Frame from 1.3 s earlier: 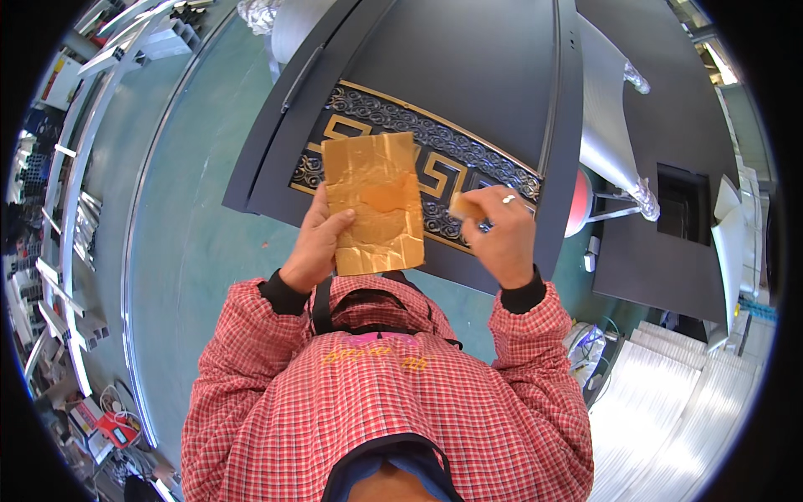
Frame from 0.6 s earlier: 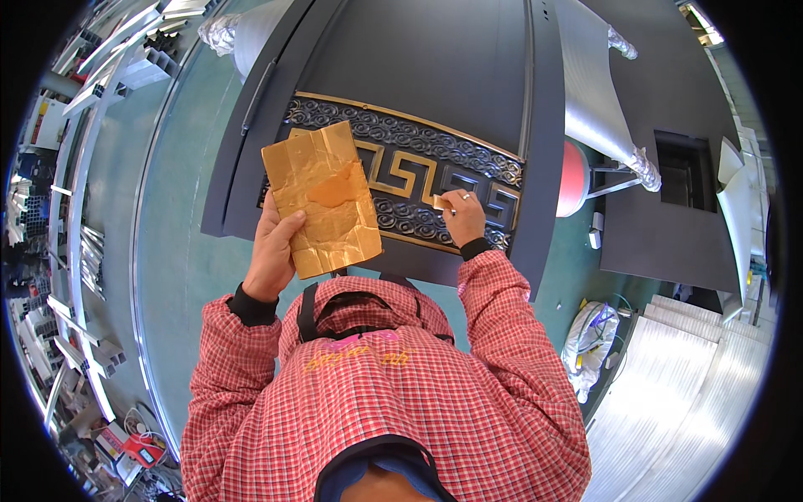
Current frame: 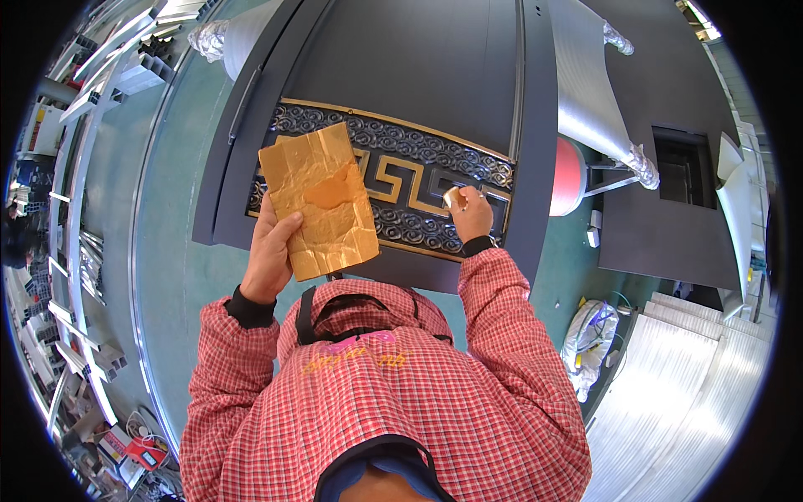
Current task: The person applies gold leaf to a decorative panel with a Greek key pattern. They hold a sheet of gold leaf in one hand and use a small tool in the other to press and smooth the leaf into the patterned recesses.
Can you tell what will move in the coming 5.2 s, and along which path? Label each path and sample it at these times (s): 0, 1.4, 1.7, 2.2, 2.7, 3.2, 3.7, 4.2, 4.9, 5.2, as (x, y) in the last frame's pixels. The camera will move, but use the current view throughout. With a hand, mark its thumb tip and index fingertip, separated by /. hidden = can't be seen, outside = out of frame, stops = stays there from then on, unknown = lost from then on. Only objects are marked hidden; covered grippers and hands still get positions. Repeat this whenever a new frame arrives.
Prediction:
gold-coated rectangular palette sheet: (320, 202) (303, 217) (334, 223) (364, 243) (337, 252) (349, 264) (352, 259) (350, 259) (391, 265) (424, 268)
small gold-stained sponge applicator: (454, 198) (447, 152) (426, 155) (403, 215) (462, 175) (460, 175) (466, 185) (468, 205) (500, 201) (482, 239)
left hand: (296, 214)/(290, 178) (287, 235)/(272, 203) (317, 241)/(299, 206) (345, 259)/(327, 218) (325, 274)/(298, 242) (341, 288)/(311, 257) (340, 282)/(314, 249) (337, 282)/(312, 249) (378, 285)/(350, 253) (412, 286)/(386, 254)
right hand: (453, 198)/(460, 195) (455, 150)/(448, 145) (436, 165)/(432, 143) (421, 222)/(408, 206) (466, 179)/(466, 167) (465, 179)/(462, 170) (464, 187)/(471, 179) (470, 211)/(473, 201) (507, 208)/(506, 196) (495, 242)/(492, 230)

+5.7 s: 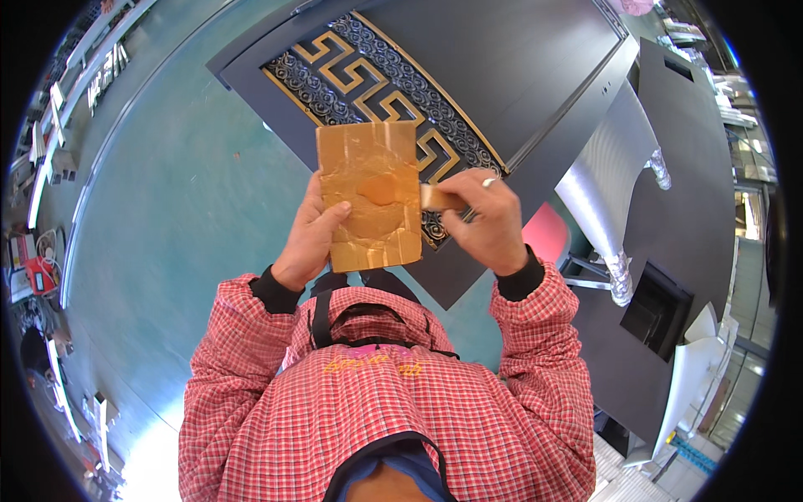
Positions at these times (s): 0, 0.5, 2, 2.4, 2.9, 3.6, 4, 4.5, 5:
gold-coated rectangular palette sheet: (369, 196) (341, 234) (369, 279) (372, 285) stops
small gold-stained sponge applicator: (439, 198) (456, 195) (460, 182) (445, 161) (455, 166) (472, 184) (469, 164) (464, 173) (447, 163)
left hand: (344, 203)/(338, 162) (329, 257)/(306, 221) (370, 308)/(332, 287) (375, 313)/(338, 297) stops
right hand: (452, 207)/(447, 187) (461, 200)/(460, 188) (468, 179)/(461, 179) (453, 159)/(446, 157) (463, 165)/(459, 158) (478, 177)/(473, 174) (474, 166)/(470, 159) (469, 170)/(464, 162) (455, 165)/(448, 163)

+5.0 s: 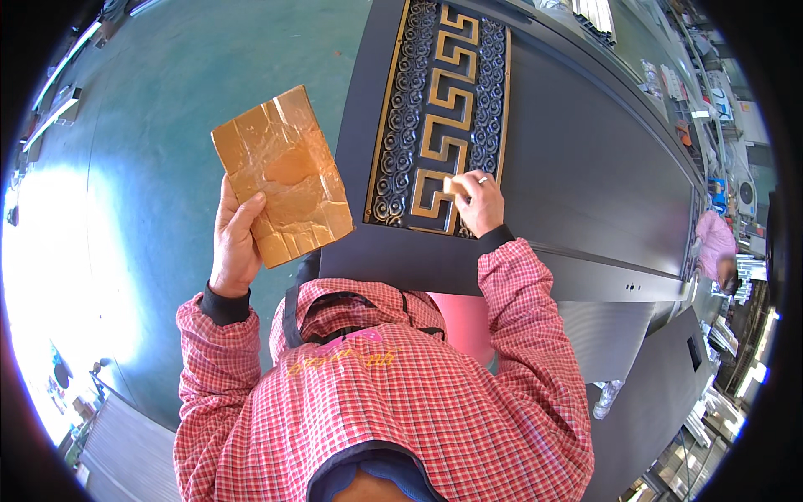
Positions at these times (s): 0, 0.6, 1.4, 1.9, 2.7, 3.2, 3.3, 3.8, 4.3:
gold-coated rectangular palette sheet: (282, 177) (284, 177) (264, 135) (267, 81) outside outside outside outside outside
small gold-stained sponge applicator: (453, 186) (467, 189) (284, 117) (294, 64) (453, 31) (448, 39) (450, 45) (448, 48) (449, 37)
left hand: (258, 194)/(252, 157) (259, 196)/(252, 158) (239, 142)/(252, 105) (245, 81)/(263, 55) outside outside outside outside outside
right hand: (458, 195)/(453, 185) (471, 197)/(474, 183) (293, 132)/(293, 101) (299, 77)/(298, 51) (450, 36)/(463, 29) (446, 45)/(456, 38) (448, 48)/(458, 42) (446, 52)/(454, 45) (456, 45)/(459, 36)

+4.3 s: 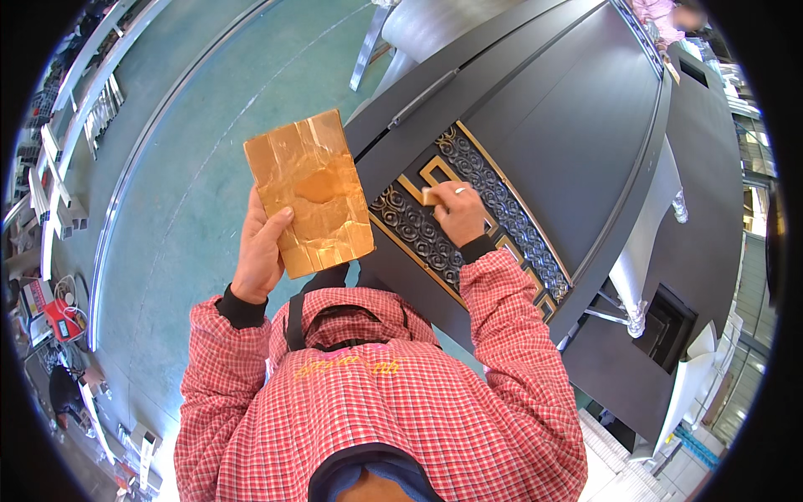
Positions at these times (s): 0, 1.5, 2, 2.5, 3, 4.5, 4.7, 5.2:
gold-coated rectangular palette sheet: (310, 195) (345, 185) (376, 191) (337, 183) (339, 184) (346, 185) (349, 185) (353, 182)
small gold-stained sponge applicator: (432, 196) (456, 168) (417, 178) (429, 174) (454, 150) (464, 165) (467, 171) (461, 188)
left hand: (287, 209)/(276, 169) (322, 199)/(309, 159) (351, 200)/(343, 159) (316, 195)/(306, 159) (318, 196)/(309, 160) (325, 195)/(317, 159) (327, 195)/(319, 159) (332, 194)/(324, 157)
right hand: (445, 198)/(440, 188) (460, 180)/(465, 157) (436, 183)/(432, 160) (441, 169)/(434, 166) (457, 157)/(453, 146) (461, 173)/(463, 161) (464, 178)/(466, 166) (471, 191)/(471, 181)

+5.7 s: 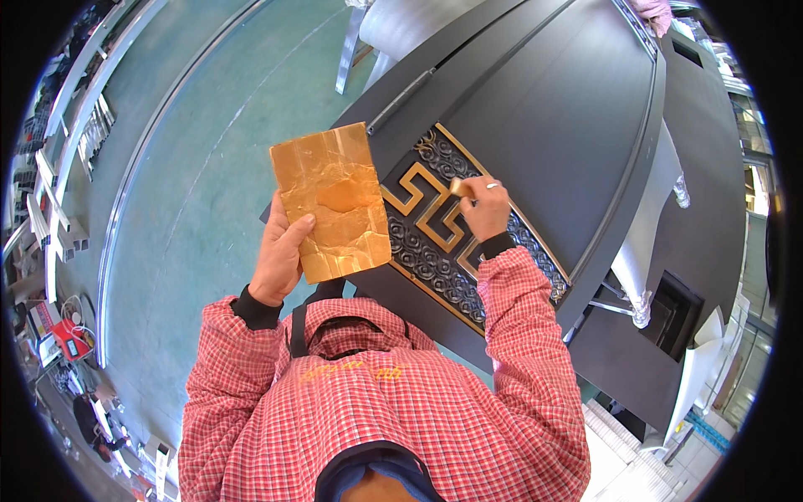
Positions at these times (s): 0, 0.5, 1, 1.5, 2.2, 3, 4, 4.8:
gold-coated rectangular palette sheet: (331, 202) (368, 215) (337, 200) (334, 195) (335, 194) (330, 195) (334, 191) (352, 204)
small gold-stained sponge applicator: (460, 188) (413, 213) (452, 211) (428, 215) (441, 199) (425, 209) (464, 179) (410, 226)
left hand: (310, 216)/(302, 177) (346, 224)/(342, 181) (314, 211)/(307, 171) (311, 207)/(305, 169) (314, 208)/(306, 168) (309, 207)/(304, 170) (312, 204)/(303, 164) (331, 203)/(346, 165)
right hand: (467, 193)/(467, 182) (427, 223)/(422, 200) (460, 218)/(458, 204) (443, 206)/(438, 208) (450, 198)/(444, 196) (435, 210)/(432, 209) (470, 187)/(471, 176) (407, 238)/(418, 214)

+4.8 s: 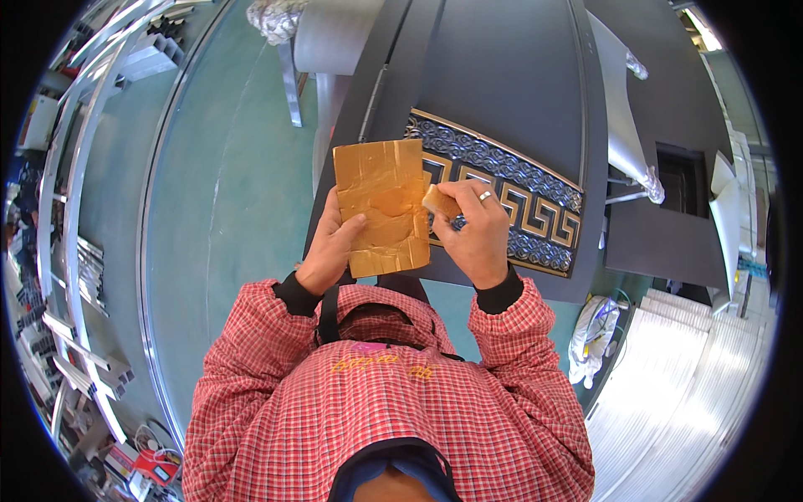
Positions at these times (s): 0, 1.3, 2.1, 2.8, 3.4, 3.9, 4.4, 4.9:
gold-coated rectangular palette sheet: (381, 208) (363, 165) (369, 164) (374, 164) (373, 166) (376, 167) (373, 169) (369, 171)
small gold-stained sponge applicator: (440, 202) (462, 197) (470, 195) (477, 219) (478, 216) (476, 208) (465, 207) (455, 200)
left hand: (364, 216)/(359, 179) (347, 174)/(339, 145) unknown
right hand: (442, 214)/(443, 189) (463, 199)/(467, 189) (474, 201)/(476, 190) (475, 223)/(479, 213) (478, 224)/(482, 211) (479, 216)/(480, 204) (474, 212)/(473, 200) (460, 206)/(459, 194)

